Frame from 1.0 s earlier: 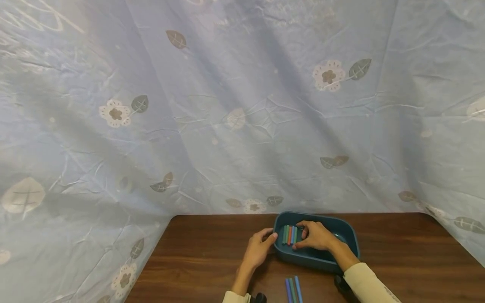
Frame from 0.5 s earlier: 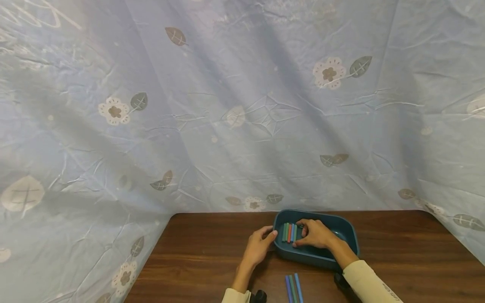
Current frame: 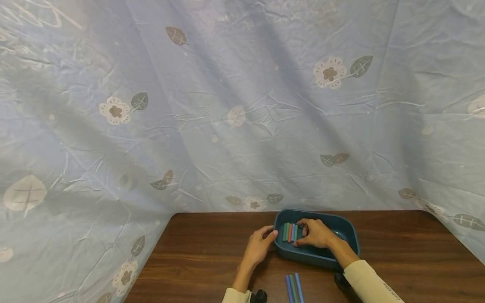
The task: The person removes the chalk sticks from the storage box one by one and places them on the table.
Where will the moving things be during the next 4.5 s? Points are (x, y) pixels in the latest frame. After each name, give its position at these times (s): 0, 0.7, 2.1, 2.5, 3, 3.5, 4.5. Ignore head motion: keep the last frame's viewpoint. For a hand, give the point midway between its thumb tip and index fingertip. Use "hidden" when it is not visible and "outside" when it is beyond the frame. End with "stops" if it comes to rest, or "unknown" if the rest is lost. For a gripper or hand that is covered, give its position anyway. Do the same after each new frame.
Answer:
light green chalk stick: (296, 233) (294, 222) (301, 253) (304, 263) (304, 279) (307, 285) (307, 287)
right hand: (294, 233) (293, 222) (300, 251) (302, 260) (302, 277) (305, 283) (303, 285)

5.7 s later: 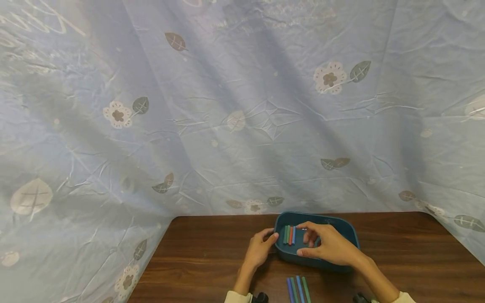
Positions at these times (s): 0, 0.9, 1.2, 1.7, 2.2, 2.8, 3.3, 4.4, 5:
right hand: (295, 238) (292, 225) (293, 230) (294, 236) (295, 238) (293, 236) (292, 236) (292, 228) (293, 236)

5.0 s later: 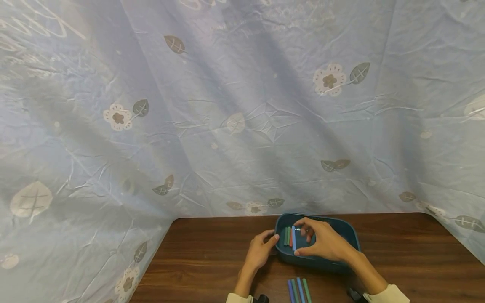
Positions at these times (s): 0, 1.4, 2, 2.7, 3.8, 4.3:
blue chalk stick: (294, 238) (307, 283) (312, 291) stops
right hand: (293, 238) (306, 280) (310, 291) (310, 294) (305, 280) (296, 246)

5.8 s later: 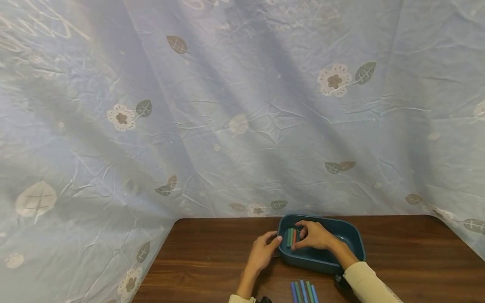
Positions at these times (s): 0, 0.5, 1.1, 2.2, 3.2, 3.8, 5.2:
orange chalk stick: (295, 238) (294, 238) (294, 238) (295, 233) (302, 253) (312, 280) (327, 296)
right hand: (293, 235) (290, 238) (291, 238) (291, 233) (298, 250) (308, 275) (321, 295)

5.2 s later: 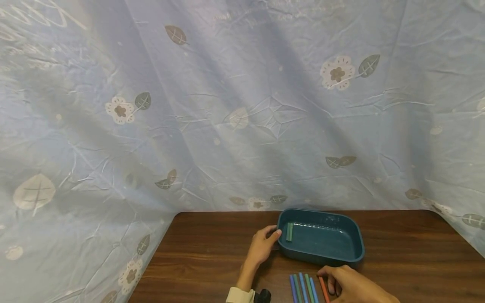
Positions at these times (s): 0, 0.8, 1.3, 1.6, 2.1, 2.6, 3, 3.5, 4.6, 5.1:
right hand: (319, 288) (319, 287) (317, 285) (318, 284) (314, 268) (308, 236) (302, 223) (299, 223) (291, 233) (290, 233)

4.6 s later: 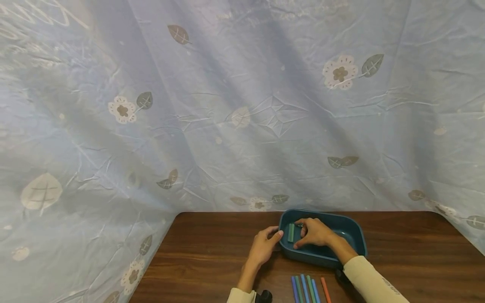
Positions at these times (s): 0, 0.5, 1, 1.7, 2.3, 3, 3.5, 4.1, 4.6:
green chalk stick: (293, 232) (292, 233) (292, 233) (295, 230) (310, 235) (315, 260) (322, 278) (328, 289) (329, 292)
right hand: (293, 234) (291, 234) (291, 234) (294, 229) (308, 233) (313, 257) (321, 274) (328, 284) (328, 288)

